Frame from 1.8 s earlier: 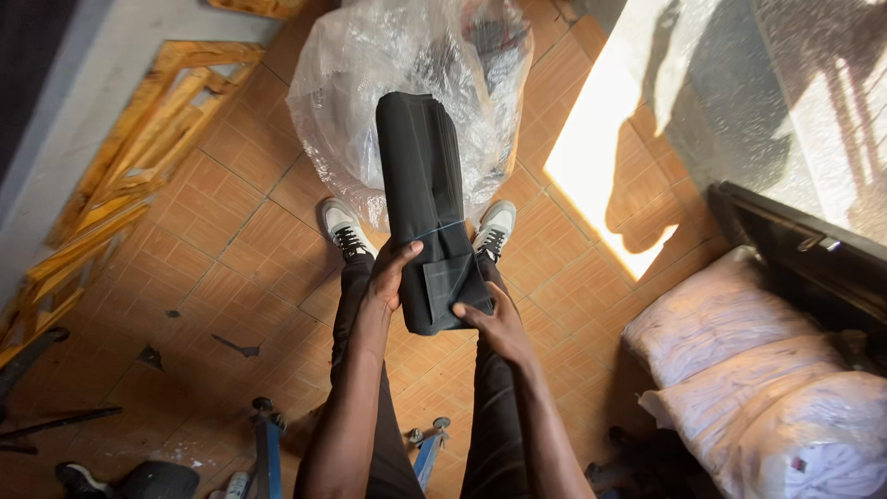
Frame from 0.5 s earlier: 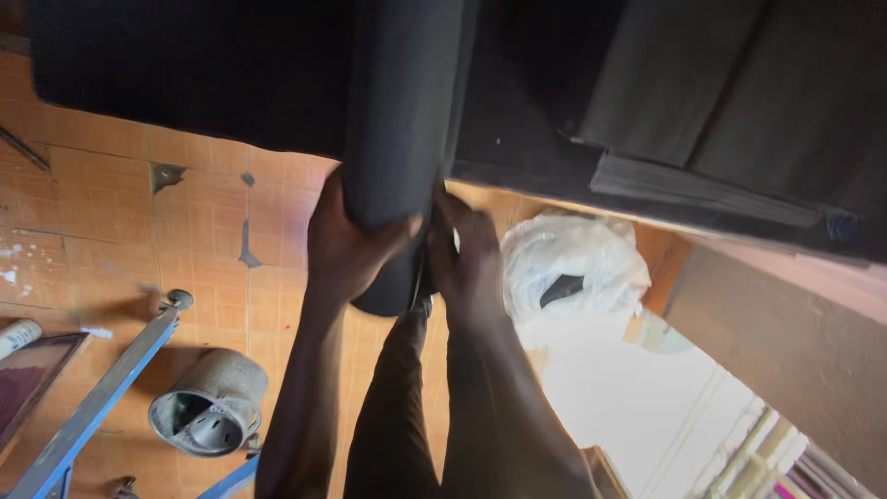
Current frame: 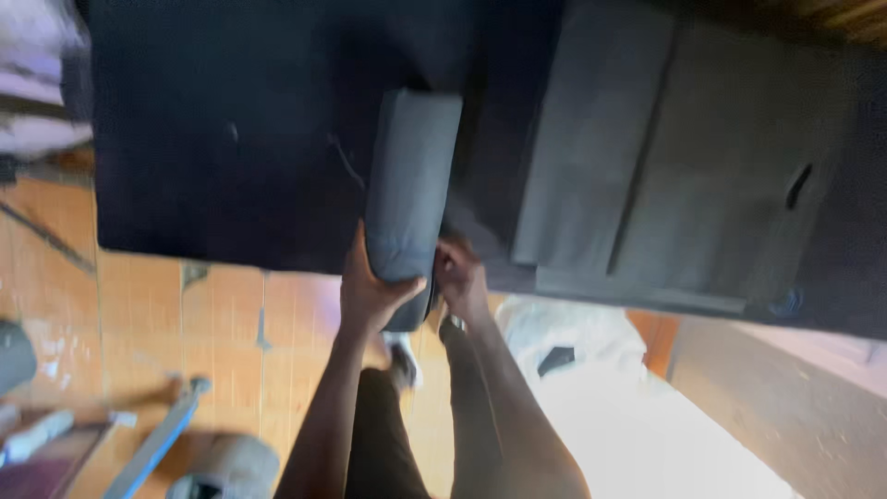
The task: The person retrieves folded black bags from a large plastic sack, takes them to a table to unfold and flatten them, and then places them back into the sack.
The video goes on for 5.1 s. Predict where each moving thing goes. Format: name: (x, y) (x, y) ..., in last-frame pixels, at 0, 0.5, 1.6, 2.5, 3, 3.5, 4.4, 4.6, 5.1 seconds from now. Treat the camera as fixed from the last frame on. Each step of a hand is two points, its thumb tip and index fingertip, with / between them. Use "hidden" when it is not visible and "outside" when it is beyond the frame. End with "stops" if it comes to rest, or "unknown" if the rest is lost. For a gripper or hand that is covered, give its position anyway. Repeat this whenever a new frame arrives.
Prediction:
bundle of black bags: (412, 201) (383, 177) (375, 160) (375, 181) (316, 198) (340, 169) (305, 181) (278, 199) (261, 224)
blue rubber band: hidden (359, 241) (338, 242) (381, 266) (373, 250) (416, 231) (434, 210) stops
left hand: (423, 284)/(359, 219) (376, 266)/(326, 199) (357, 246)/(307, 193) (379, 224)/(339, 181) (312, 231)/(310, 208) (360, 189)/(339, 172) (309, 232)/(282, 210) (220, 240)/(244, 231) (245, 266)/(226, 245)
right hand: (439, 256)/(433, 245) (381, 289)/(394, 289) (351, 268)/(361, 279) (356, 291)/(350, 292) (352, 294)/(343, 289) (400, 278)/(393, 273) (325, 242)/(352, 210) (251, 299)/(260, 255) (221, 305)/(212, 283)

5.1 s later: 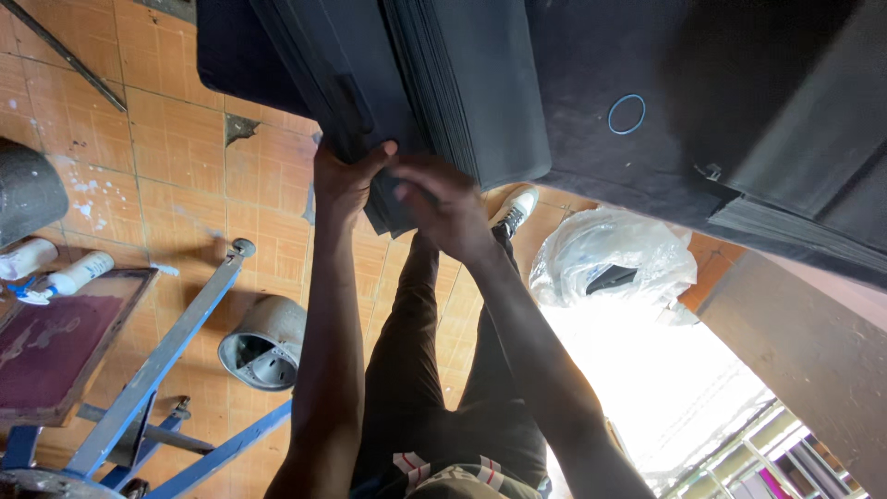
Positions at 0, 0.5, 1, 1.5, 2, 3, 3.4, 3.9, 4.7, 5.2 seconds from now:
bundle of black bags: (416, 97) (406, 102) (460, 63) (458, 74) (459, 89) (464, 87) (488, 107) (505, 80) (496, 89) (489, 118)
left hand: (395, 147)/(367, 117) (375, 151)/(356, 130) (348, 112)/(328, 97) (346, 105)/(322, 108) (364, 126)/(335, 112) (466, 182)/(452, 166) (481, 193)/(460, 181) (451, 205)/(457, 193) (375, 171)/(362, 147) (384, 174)/(374, 130)
right hand: (393, 194)/(389, 167) (481, 135)/(482, 95) (593, 122)/(596, 112) (589, 121)/(602, 119) (555, 158)/(581, 149) (606, 65)/(695, 27) (574, 197)/(539, 179) (531, 211)/(532, 184) (539, 178)/(551, 169) (563, 160)/(574, 159)

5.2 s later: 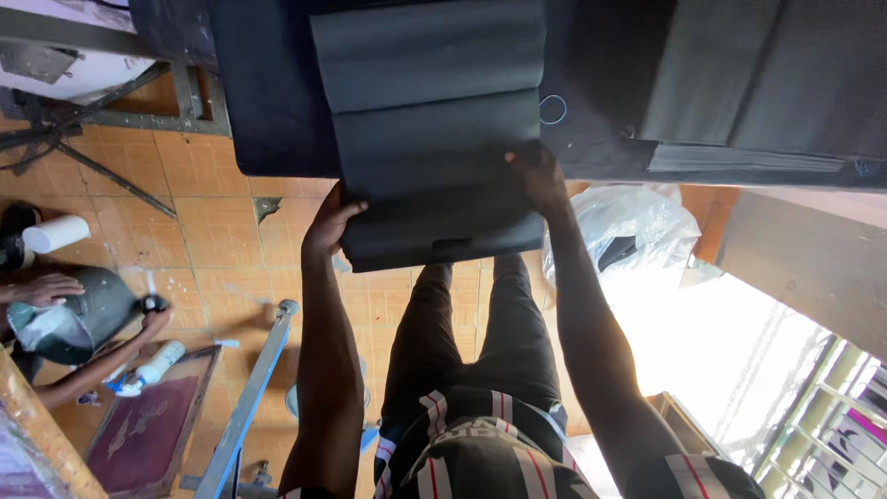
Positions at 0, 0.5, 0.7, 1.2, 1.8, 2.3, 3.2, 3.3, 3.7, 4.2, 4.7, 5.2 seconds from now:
bundle of black bags: (437, 136) (453, 176) (525, 178) outside (878, 12) (840, 21) (796, 154) (796, 154) (796, 154) hidden hidden hidden
bundle of black bags: (618, 251) (618, 251) (618, 251) (618, 251) (618, 251) (618, 251) (618, 251) (618, 251) (618, 251) (618, 251) (618, 251) (582, 247)
large clear plastic sack: (631, 241) (631, 241) (631, 241) (631, 241) (631, 241) (631, 241) (631, 241) (631, 241) (631, 241) (631, 241) (631, 241) (610, 255)
left hand: (374, 200)/(360, 171) (364, 209)/(363, 179) (400, 226)/(399, 191) (727, 70)/(717, 19) (723, 35)/(668, 17) (693, 102)/(650, 56) (675, 128)/(632, 94) (640, 159)/(613, 127) (608, 281)/(609, 266) (640, 315)/(634, 308) (602, 275)/(596, 262) (580, 276)/(577, 265)
right hand: (504, 150)/(516, 148) (539, 194)/(539, 186) (630, 216)/(632, 210) outside outside (875, 74)/(866, 70) outside outside (600, 307)/(606, 305) (614, 316)/(610, 313) (591, 275)/(596, 267) (568, 248)/(568, 248)

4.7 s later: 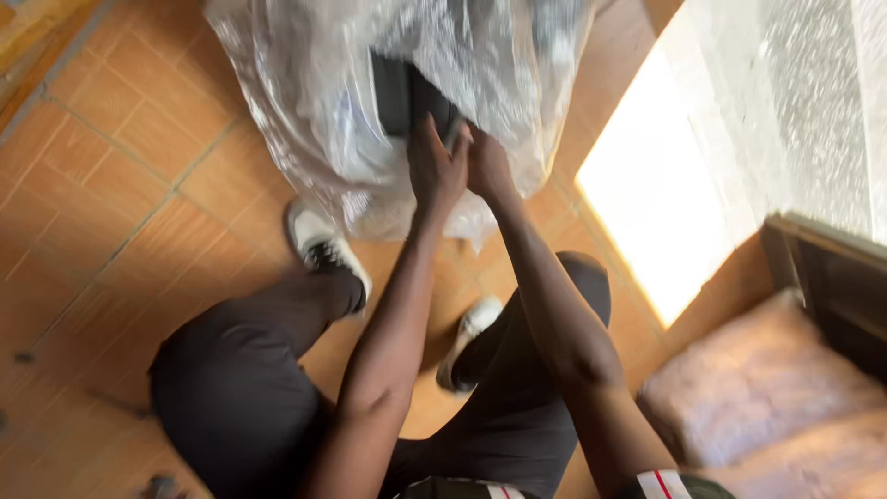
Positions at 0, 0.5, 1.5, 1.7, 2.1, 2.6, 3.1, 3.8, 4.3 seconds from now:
bundle of black bags: (419, 100) (424, 100) (458, 137) (458, 141) (449, 137) (439, 146) (429, 147) (487, 214) (471, 196)
large clear plastic sack: (402, 90) (411, 65) (428, 94) (430, 106) (429, 101) (414, 114) (428, 138) stops
left hand: (460, 131)/(434, 115) (446, 160)/(425, 146) (485, 177)/(453, 168) (476, 184)/(453, 165) (440, 165)/(430, 153) (464, 185)/(422, 176) (434, 165)/(388, 139) (489, 197)/(417, 127) (455, 176)/(415, 144)
right hand: (457, 145)/(462, 119) (429, 120)/(440, 118) (468, 146)/(483, 150) (447, 153)/(484, 140) (445, 138)/(473, 132) (442, 110)/(479, 112) (468, 95)/(478, 102) (500, 224)/(483, 161) (518, 189)/(527, 147)

